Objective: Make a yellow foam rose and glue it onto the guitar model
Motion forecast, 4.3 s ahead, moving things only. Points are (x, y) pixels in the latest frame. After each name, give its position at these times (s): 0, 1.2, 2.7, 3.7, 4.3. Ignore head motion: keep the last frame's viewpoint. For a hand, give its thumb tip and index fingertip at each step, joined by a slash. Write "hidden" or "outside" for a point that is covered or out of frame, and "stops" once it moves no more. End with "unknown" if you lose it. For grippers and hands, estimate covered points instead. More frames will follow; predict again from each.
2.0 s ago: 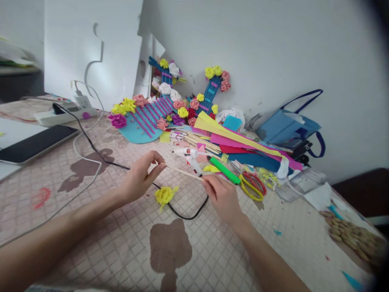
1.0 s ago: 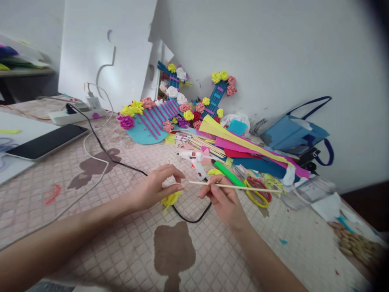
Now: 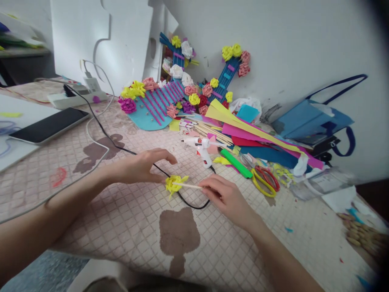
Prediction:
wooden skewer: (205, 188) (204, 186) (197, 180) (200, 181) (200, 182)
yellow foam rose: (175, 183) (181, 172) (187, 171) (190, 174) (190, 174)
left hand: (167, 178)/(175, 165) (176, 177)/(186, 166) (186, 180)/(188, 164) (187, 178)/(187, 174) (187, 179)/(187, 180)
right hand: (205, 190)/(198, 190) (199, 187)/(198, 189) (194, 182)/(190, 181) (196, 183)/(194, 187) (197, 184)/(193, 186)

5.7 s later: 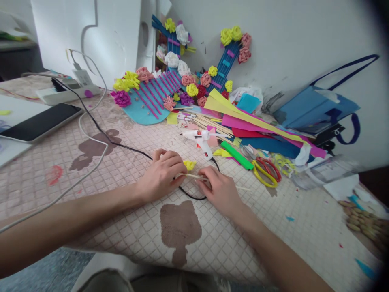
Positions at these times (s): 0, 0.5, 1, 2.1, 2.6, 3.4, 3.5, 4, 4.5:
wooden skewer: (208, 180) (229, 184) (229, 184) (228, 188) (229, 189) (230, 187) (230, 186) (230, 193) (229, 189)
right hand: (197, 180)/(198, 178) (187, 177)/(193, 179) (190, 177)/(192, 179) (193, 177)/(192, 179) (193, 178)/(192, 181) (195, 176)/(194, 180) (196, 176)/(194, 179) (194, 178)/(193, 180) (196, 179)/(192, 180)

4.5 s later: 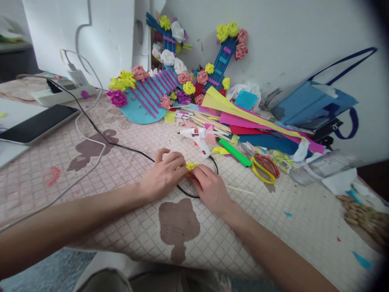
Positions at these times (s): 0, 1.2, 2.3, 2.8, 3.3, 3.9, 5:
wooden skewer: (227, 187) hidden (249, 180) stops
yellow foam rose: (191, 166) (180, 159) (180, 157) (179, 157) (180, 157) (180, 157) (178, 155)
white hot glue gun: (198, 136) (198, 136) (204, 168) (202, 167) (205, 168) (205, 167) (210, 166)
left hand: (187, 172)/(186, 174) (174, 164)/(176, 166) (174, 162)/(176, 164) (175, 162)/(176, 164) (176, 162)/(176, 164) (177, 162)/(176, 163) (178, 161)/(179, 152)
right hand: (194, 177)/(190, 178) (210, 152)/(212, 146) (209, 183)/(212, 184) (208, 181)/(208, 181) (210, 182)/(212, 184) (211, 180)/(214, 183) (214, 181)/(212, 179)

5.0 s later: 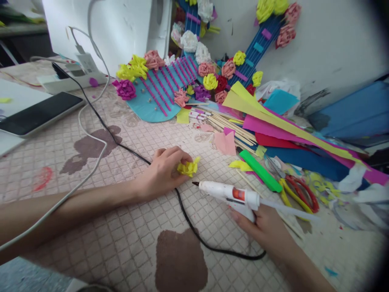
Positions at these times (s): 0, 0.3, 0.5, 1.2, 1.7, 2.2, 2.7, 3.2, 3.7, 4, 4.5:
wooden skewer: (278, 215) (278, 215) (278, 215) (278, 215) (278, 215) (260, 195) (271, 212) (222, 193) (217, 195) (216, 196) (215, 197)
yellow foam rose: (188, 168) (188, 165) (188, 164) (186, 158) (185, 165) (186, 169) (186, 175) (189, 190) stops
white hot glue gun: (231, 195) (231, 190) (235, 186) (218, 147) (221, 149) stops
left hand: (187, 175)/(190, 165) (189, 173)/(191, 157) (188, 172)/(192, 152) (183, 165)/(192, 137) (181, 172)/(193, 145) (180, 175)/(196, 146) (180, 181)/(199, 153) (183, 195)/(207, 167) (185, 195)/(209, 171) (185, 195)/(207, 173) (185, 195)/(205, 179)
right hand: (231, 210)/(228, 205) (232, 206)/(230, 203) (234, 202)/(232, 197) (214, 160)/(216, 153) (228, 159)/(227, 151) (257, 188)/(255, 188) (256, 196)/(256, 199) (209, 193)/(208, 187) (207, 192)/(206, 195) stops

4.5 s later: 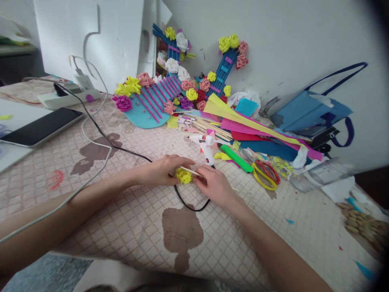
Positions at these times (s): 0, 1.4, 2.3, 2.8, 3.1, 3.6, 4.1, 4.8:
wooden skewer: (203, 177) (207, 181) (213, 182) (213, 185) (224, 185) (224, 185) (223, 184) (221, 180)
left hand: (180, 180)/(195, 166) (177, 182)/(191, 164) (183, 188)/(183, 187) (183, 186)/(179, 190) (183, 185)/(177, 190) (184, 186)/(177, 191) (184, 185)/(178, 191) (184, 185)/(180, 189)
right hand: (197, 178)/(196, 181) (200, 183)/(197, 183) (195, 185)/(197, 187) (192, 188)/(194, 189) (189, 189)/(189, 190) (188, 188)/(188, 189) (186, 188)/(186, 190) (188, 190)/(185, 190)

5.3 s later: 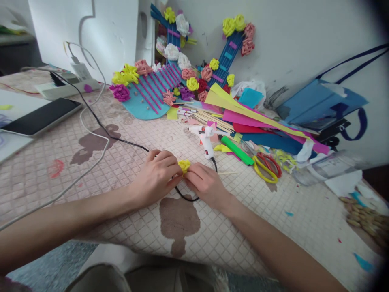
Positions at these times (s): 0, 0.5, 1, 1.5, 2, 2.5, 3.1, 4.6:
wooden skewer: (219, 174) (221, 178) (220, 177) (201, 176) (245, 166) (249, 176) stops
white hot glue gun: (204, 134) (204, 134) (204, 134) (204, 134) (204, 134) (204, 131) (220, 173) (213, 175)
left hand: (182, 175)/(179, 176) (182, 173)/(179, 176) (184, 173)/(180, 174) (180, 170)/(177, 174) (179, 170)/(177, 173) (179, 169)/(178, 171) (178, 168)/(180, 169) (179, 167)/(181, 168)
right hand: (186, 179)/(184, 181) (187, 177)/(184, 177) (187, 176)/(185, 178) (200, 176)/(201, 180) (241, 164)/(238, 164) (203, 145)/(205, 147) (220, 190)/(222, 191) (216, 190)/(219, 192)

